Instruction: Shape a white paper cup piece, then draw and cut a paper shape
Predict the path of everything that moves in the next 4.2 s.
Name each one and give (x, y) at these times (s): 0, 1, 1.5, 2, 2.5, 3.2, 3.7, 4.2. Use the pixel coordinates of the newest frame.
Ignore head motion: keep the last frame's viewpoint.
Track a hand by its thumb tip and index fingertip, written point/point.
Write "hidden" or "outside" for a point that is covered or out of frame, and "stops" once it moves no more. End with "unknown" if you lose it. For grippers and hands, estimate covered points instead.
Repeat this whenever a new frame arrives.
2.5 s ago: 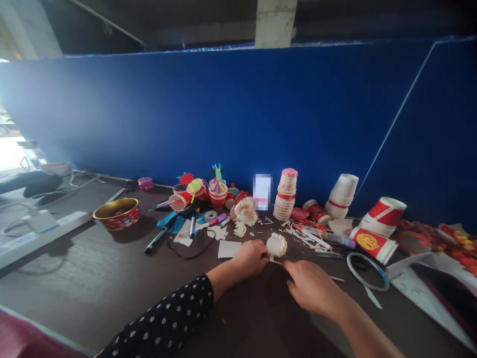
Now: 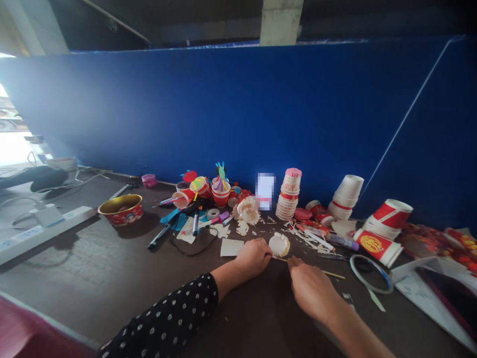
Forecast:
thin wooden stick: (327, 273) (327, 272) (328, 270) (328, 270) (327, 265) (323, 262) stops
right hand: (299, 276)/(288, 264) (295, 275)/(289, 263) (295, 273)/(290, 267) (293, 272)/(289, 268) (293, 270)/(283, 266) (290, 270)/(283, 264) (291, 273)/(284, 266) (296, 270)/(283, 265)

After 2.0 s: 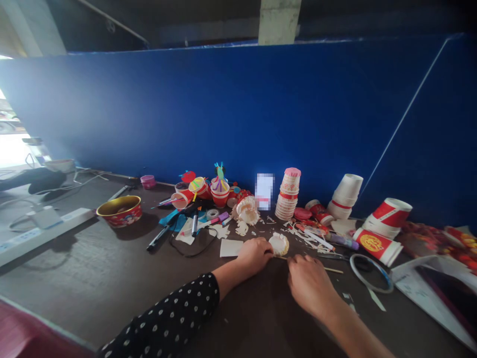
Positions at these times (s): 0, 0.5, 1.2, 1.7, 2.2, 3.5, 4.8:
thin wooden stick: (328, 270) (326, 264) (323, 262) (323, 262) (325, 262) (333, 261) (333, 266)
right hand: (293, 272)/(289, 268) (293, 270)/(283, 266) (290, 270)/(283, 264) (291, 273)/(284, 266) (296, 270)/(283, 265) (295, 260)/(288, 260) (281, 252)/(277, 259)

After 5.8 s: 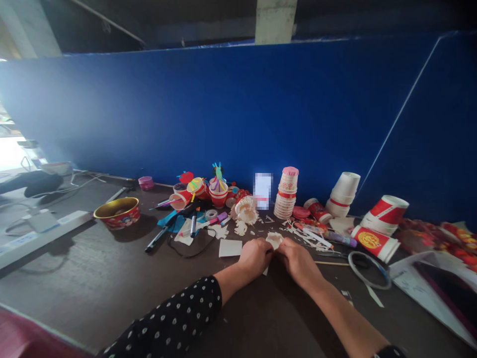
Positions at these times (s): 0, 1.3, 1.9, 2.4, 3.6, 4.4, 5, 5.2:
thin wooden stick: (321, 263) (321, 263) (343, 265) (335, 266) (335, 267) (336, 270) (339, 273) (344, 279)
left hand: (270, 253)/(272, 255) (266, 279)/(268, 263) (275, 271)/(272, 270) (271, 271)/(272, 269) (276, 271)/(274, 270) (276, 271)/(275, 271) (273, 267)/(276, 271) (272, 268)/(275, 270)
right hand: (278, 251)/(277, 261) (292, 248)/(286, 246) (295, 259)/(295, 265) (288, 261)/(286, 267) (289, 264)/(284, 269) (290, 267)/(283, 272) stops

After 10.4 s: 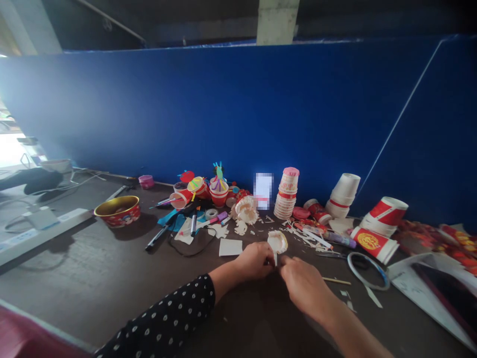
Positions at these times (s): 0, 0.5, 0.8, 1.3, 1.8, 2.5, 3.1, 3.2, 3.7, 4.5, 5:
thin wooden stick: (329, 279) (326, 279) (326, 279) (327, 278) (327, 278) (325, 275) (323, 275) (323, 275) (324, 275) (324, 272) (323, 271)
left hand: (270, 268)/(273, 271) (271, 268)/(274, 271) (271, 267)/(275, 270) (271, 266)/(275, 270) (263, 256)/(275, 260) (268, 261)/(274, 265) (270, 265)/(274, 266) (271, 265)/(275, 267) (272, 264)/(274, 267) (268, 259)/(274, 261) (272, 261)/(276, 263)
right hand: (291, 272)/(281, 276) (289, 275)/(282, 282) (287, 276)/(281, 284) (289, 276)/(281, 281) (291, 274)/(278, 276) (287, 271)/(278, 274) (287, 271)/(278, 273) (289, 272)/(279, 274) (288, 273)/(278, 274) (286, 269)/(276, 268) (289, 269)/(277, 265)

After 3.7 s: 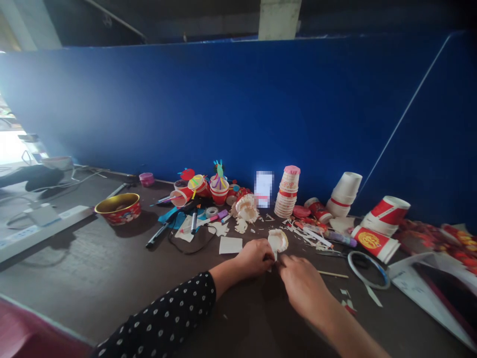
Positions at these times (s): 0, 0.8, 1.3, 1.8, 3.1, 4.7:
thin wooden stick: (324, 273) (324, 270) (323, 269) (328, 277) hidden (311, 260)

